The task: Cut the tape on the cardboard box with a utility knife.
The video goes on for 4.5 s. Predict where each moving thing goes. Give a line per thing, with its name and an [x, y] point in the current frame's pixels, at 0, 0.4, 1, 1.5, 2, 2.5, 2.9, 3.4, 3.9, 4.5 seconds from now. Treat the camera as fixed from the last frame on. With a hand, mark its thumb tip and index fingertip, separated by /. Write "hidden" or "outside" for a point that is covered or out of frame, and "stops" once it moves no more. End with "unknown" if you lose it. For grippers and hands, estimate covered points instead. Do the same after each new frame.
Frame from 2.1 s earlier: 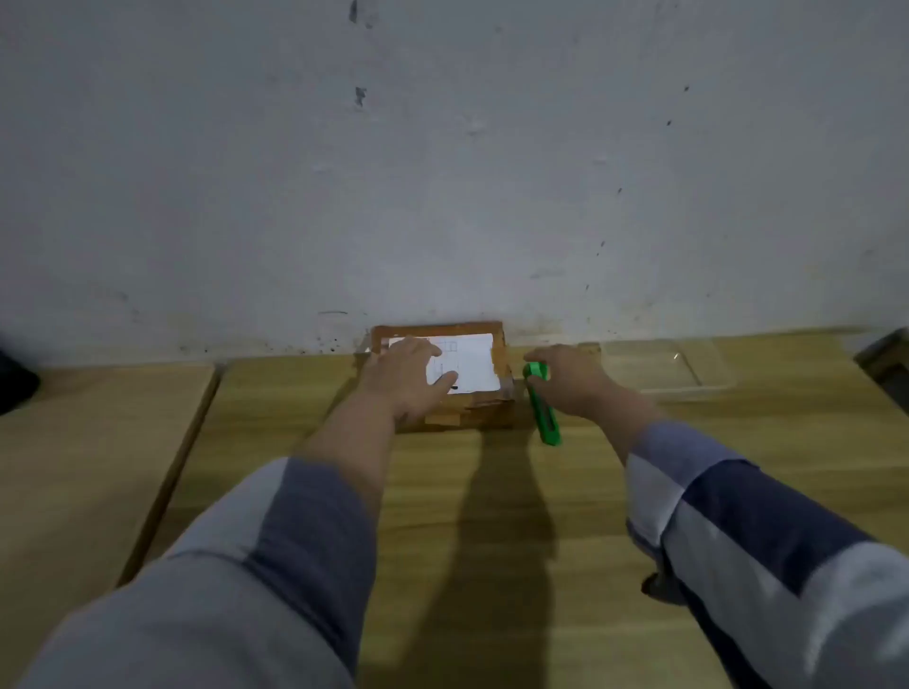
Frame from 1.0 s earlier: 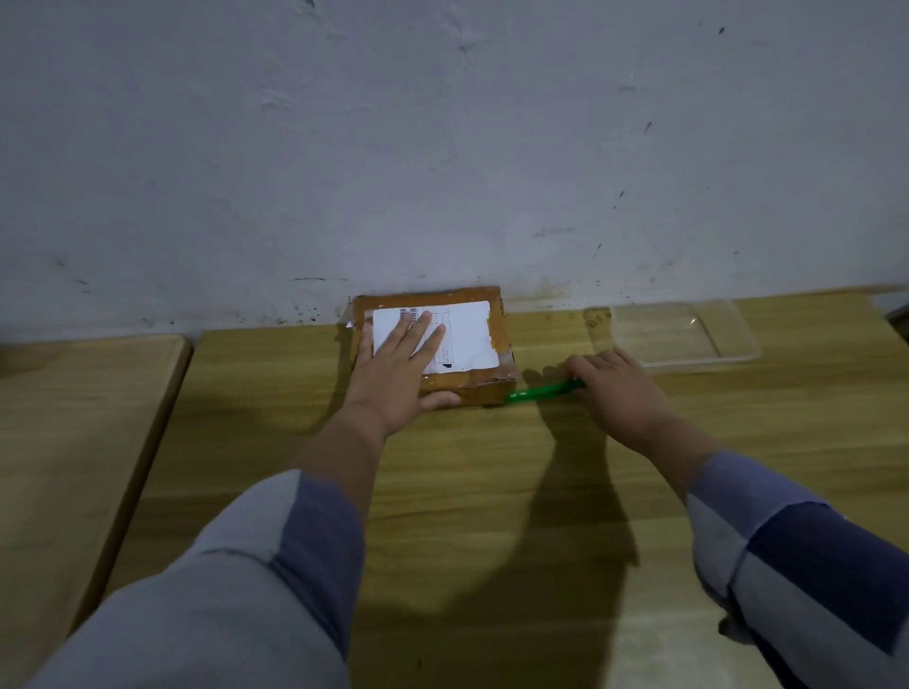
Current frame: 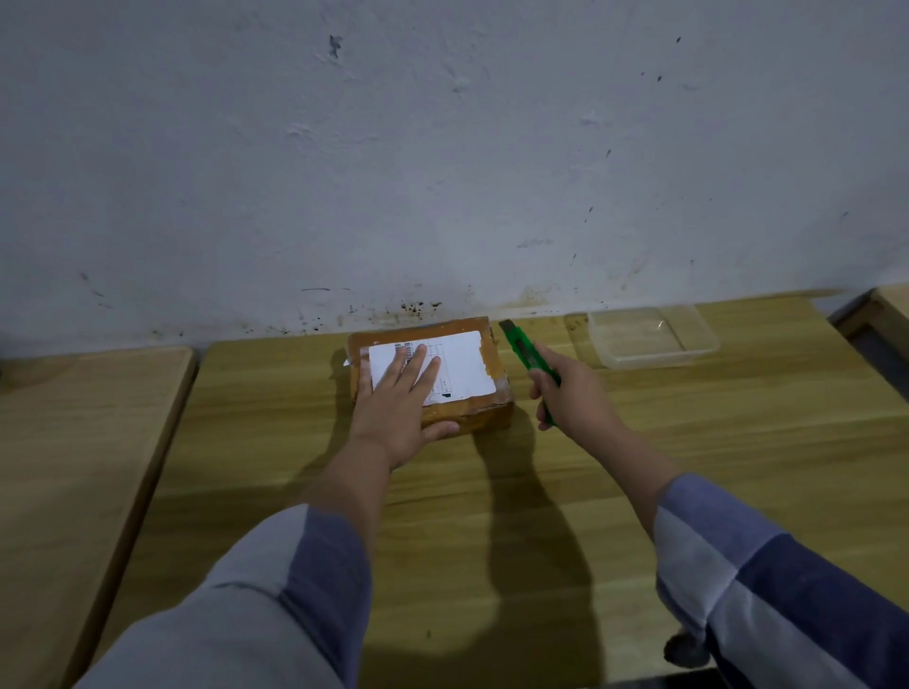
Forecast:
brown cardboard box with white label: [429, 374] [429, 375] [427, 373] [427, 372] [428, 382] [439, 410] [479, 412] [479, 404] stops
green utility knife: [534, 365] [530, 369] [511, 363] [537, 406] [542, 399] [551, 366] [566, 359] [564, 387] stops
left hand: [461, 417]/[437, 351] [460, 416]/[437, 350] [459, 412]/[434, 348] [462, 413]/[434, 347] [475, 415]/[430, 357] [492, 405]/[469, 359] [505, 395]/[488, 350] stops
right hand: [535, 372]/[536, 337] [529, 364]/[528, 341] [517, 379]/[502, 339] [546, 403]/[520, 368] [519, 399]/[554, 366] [515, 375]/[570, 355] [561, 361]/[568, 336] [568, 385]/[561, 353] stops

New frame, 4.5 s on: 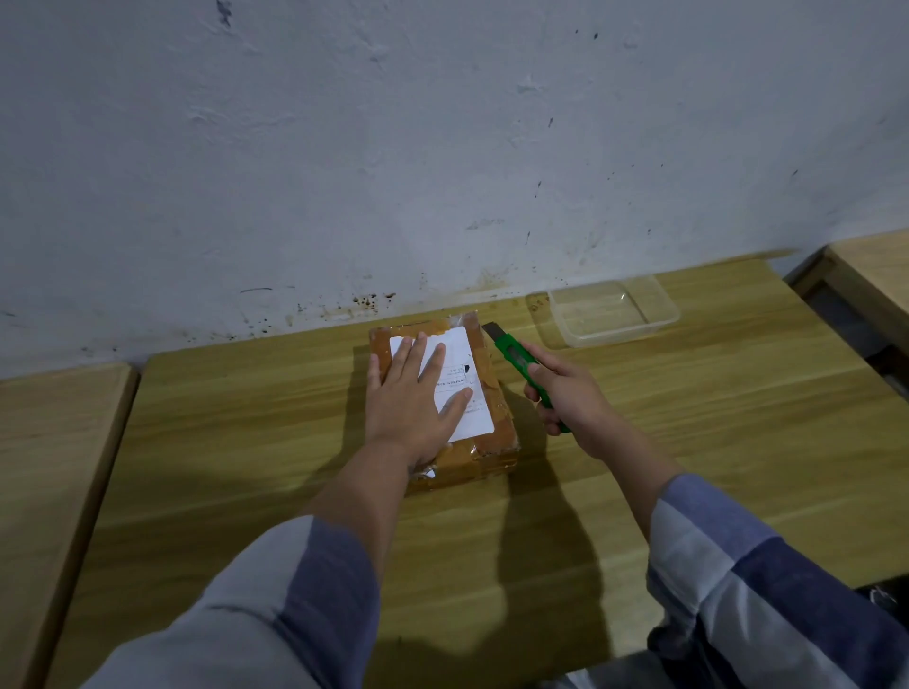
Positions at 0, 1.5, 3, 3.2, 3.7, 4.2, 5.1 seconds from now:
green utility knife: [530, 374] [510, 357] [504, 353] [505, 354] [504, 355] [525, 374] [507, 354]
left hand: [466, 385]/[441, 336] [476, 388]/[449, 339] [478, 369]/[462, 327] [475, 367]/[462, 326] [483, 372]/[461, 328] stops
right hand: [532, 366]/[521, 335] [513, 360]/[500, 321] [505, 354]/[495, 319] [508, 358]/[498, 320] [503, 358]/[495, 322] [522, 371]/[514, 344] [506, 354]/[496, 324]

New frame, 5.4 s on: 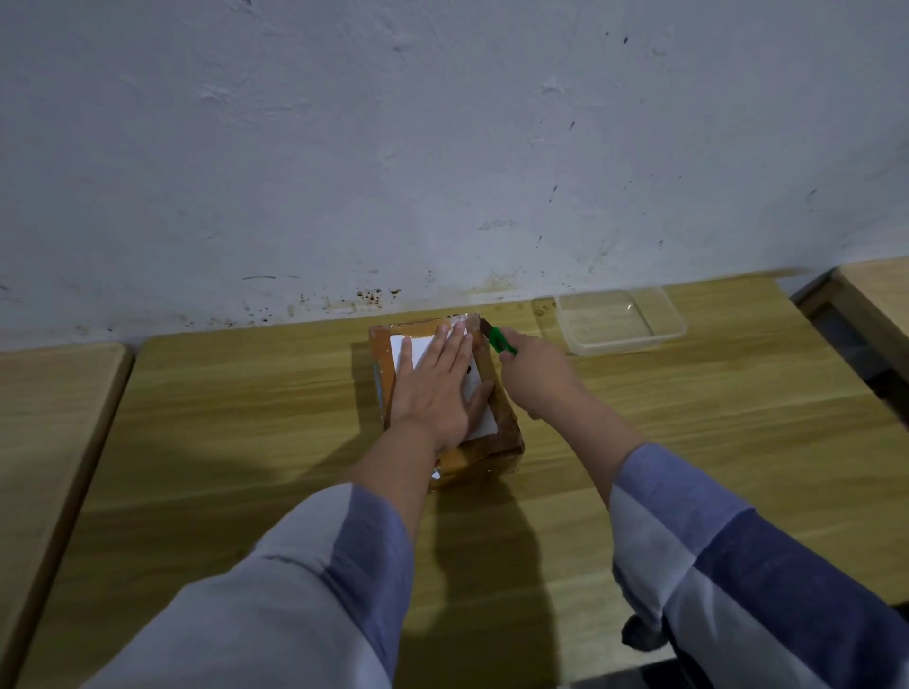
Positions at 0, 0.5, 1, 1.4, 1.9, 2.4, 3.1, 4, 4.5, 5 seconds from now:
green utility knife: [510, 351] [514, 377] [517, 399] [519, 406] [519, 415] [525, 425] [533, 458] [557, 377] [587, 387] [579, 421]
left hand: [486, 378]/[467, 325] [486, 375]/[465, 326] [485, 375]/[465, 326] [485, 376]/[465, 326] [486, 376]/[465, 326] [487, 377]/[465, 328] [487, 380]/[465, 328] [511, 409]/[504, 355] [533, 383]/[502, 334] [532, 385]/[501, 336]
right hand: [509, 351]/[497, 329] [514, 378]/[502, 348] [516, 401]/[509, 360] [517, 408]/[512, 364] [519, 417]/[513, 372] [524, 427]/[516, 380] [536, 465]/[525, 411] [540, 389]/[567, 332] [579, 389]/[585, 346] [578, 421]/[576, 379]

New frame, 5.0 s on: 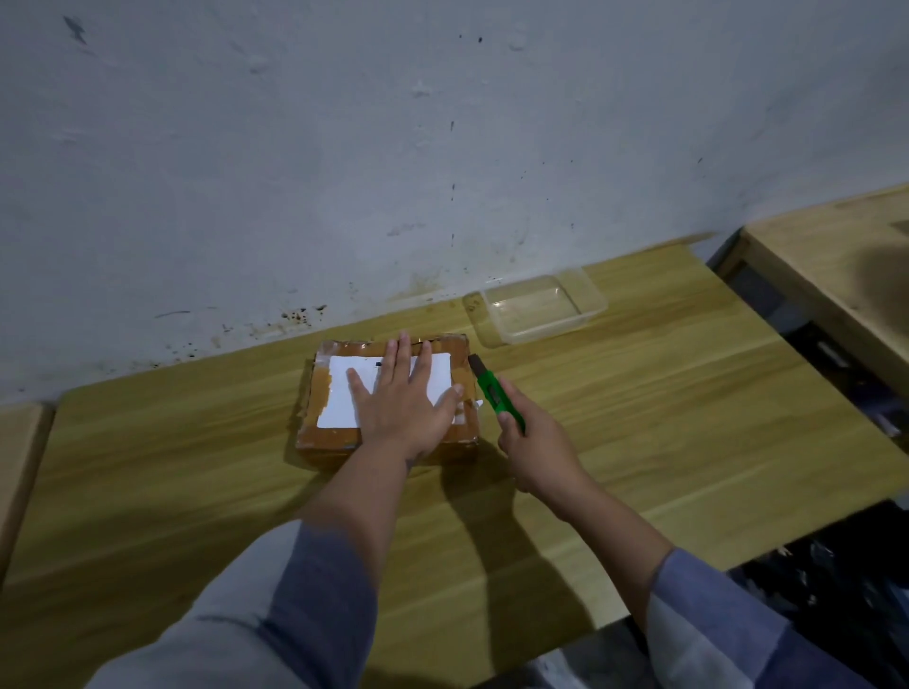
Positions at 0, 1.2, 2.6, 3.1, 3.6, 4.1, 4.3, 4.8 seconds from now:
brown cardboard box with white label: [389, 399] [394, 404] [393, 404] [393, 407] [392, 408] [367, 420] [353, 425] [351, 423]
green utility knife: [504, 408] [505, 445] [486, 406] [494, 433] [521, 461] [538, 441] [518, 424] [469, 362]
left hand: [459, 380]/[426, 337] [461, 386]/[423, 343] [455, 384]/[420, 342] [459, 388]/[422, 345] [459, 389]/[424, 346] [442, 404]/[407, 357] [429, 410]/[397, 362] [422, 406]/[393, 355]
right hand: [502, 408]/[498, 368] [506, 449]/[496, 399] [486, 418]/[488, 367] [499, 445]/[490, 390] [520, 465]/[508, 413] [528, 446]/[528, 410] [510, 443]/[505, 406] [473, 365]/[477, 355]

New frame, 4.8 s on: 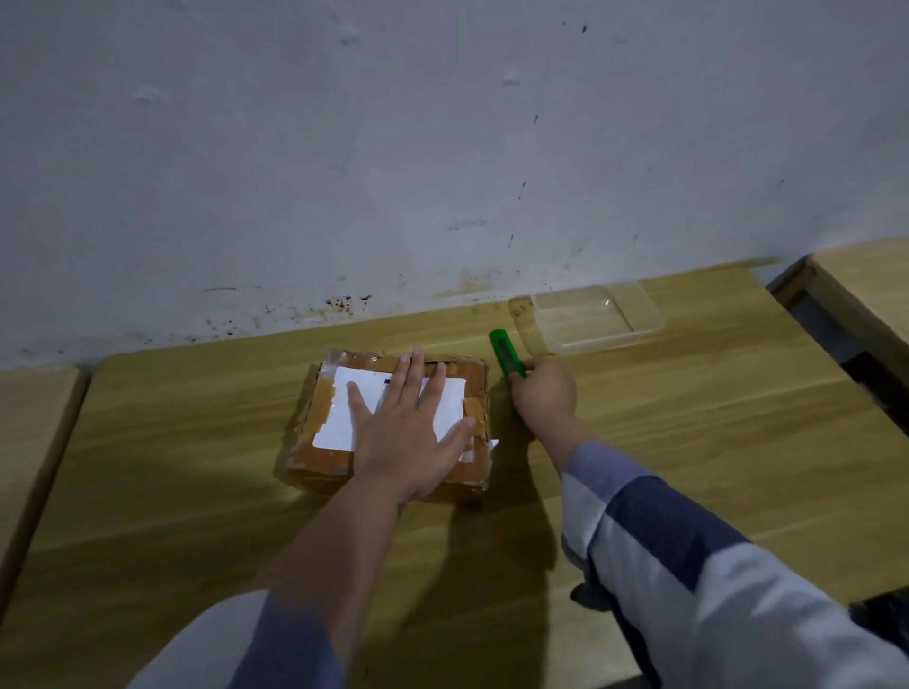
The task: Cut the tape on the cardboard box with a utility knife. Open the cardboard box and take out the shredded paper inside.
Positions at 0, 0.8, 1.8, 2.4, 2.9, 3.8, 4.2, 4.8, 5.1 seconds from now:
brown cardboard box with white label: [393, 422] [393, 416] [344, 400] [351, 421] [360, 434] [363, 437] stops
left hand: [471, 412]/[441, 355] [456, 426]/[452, 363] [344, 433]/[324, 385] [361, 449]/[329, 408] [365, 493]/[268, 437] [364, 493]/[275, 436] [370, 497]/[275, 437] [375, 506]/[277, 437] [365, 502]/[288, 446]
right hand: [519, 373]/[523, 363] [477, 373]/[475, 380] [387, 338]/[379, 321] [427, 407]/[429, 375] [432, 443]/[413, 419] [419, 461]/[383, 445] [413, 463]/[392, 447] [422, 466]/[379, 442] [413, 445]/[397, 441]

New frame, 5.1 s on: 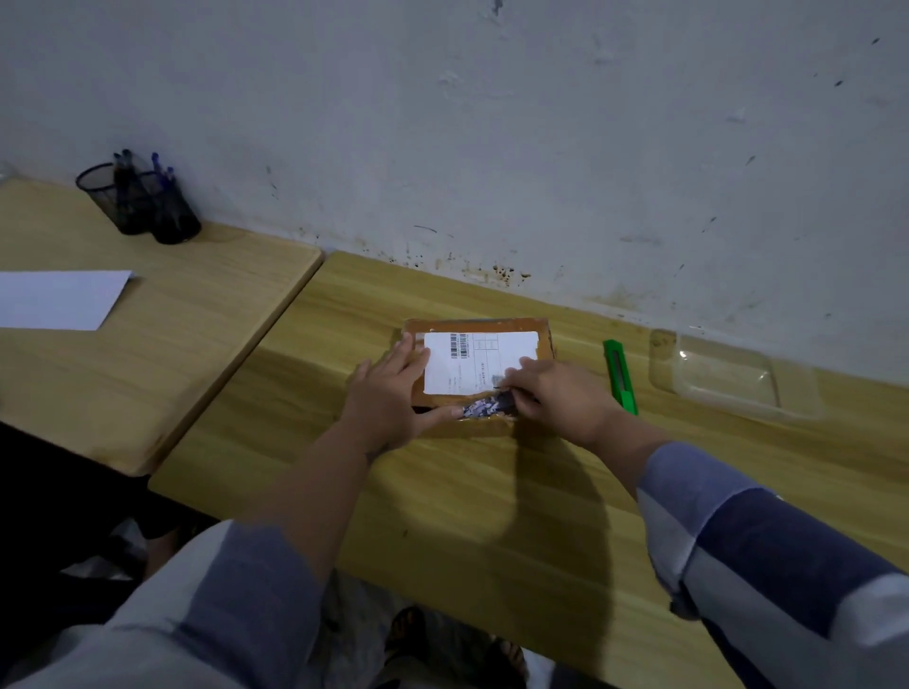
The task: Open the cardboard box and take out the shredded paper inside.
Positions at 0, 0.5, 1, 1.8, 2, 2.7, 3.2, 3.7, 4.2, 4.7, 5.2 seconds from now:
brown cardboard box with white label: [479, 374] [483, 372] [482, 351] [500, 388] [499, 384] [499, 384] [490, 386] stops
bunch of white shredded paper: [483, 406] [483, 406] [483, 406] [483, 406] [483, 406] [497, 414] [491, 416] [493, 418] [497, 409] [625, 377] [754, 516]
left hand: [458, 411]/[424, 348] [420, 306]/[413, 288] [425, 294]/[396, 227] [465, 347]/[452, 320] [492, 424]/[482, 351] [476, 453]/[499, 367] [466, 429]/[499, 380] [460, 433]/[494, 381] [469, 411]/[497, 380] [601, 369]/[613, 345] [694, 526]/[733, 456]
right hand: [512, 388]/[501, 383] [530, 293]/[534, 276] [527, 296]/[544, 233] [554, 367]/[566, 319] [526, 399]/[528, 345] [512, 450]/[511, 372] [507, 438]/[510, 371] [525, 445]/[504, 368] [510, 426]/[502, 369] [632, 401]/[621, 332] [742, 552]/[753, 467]

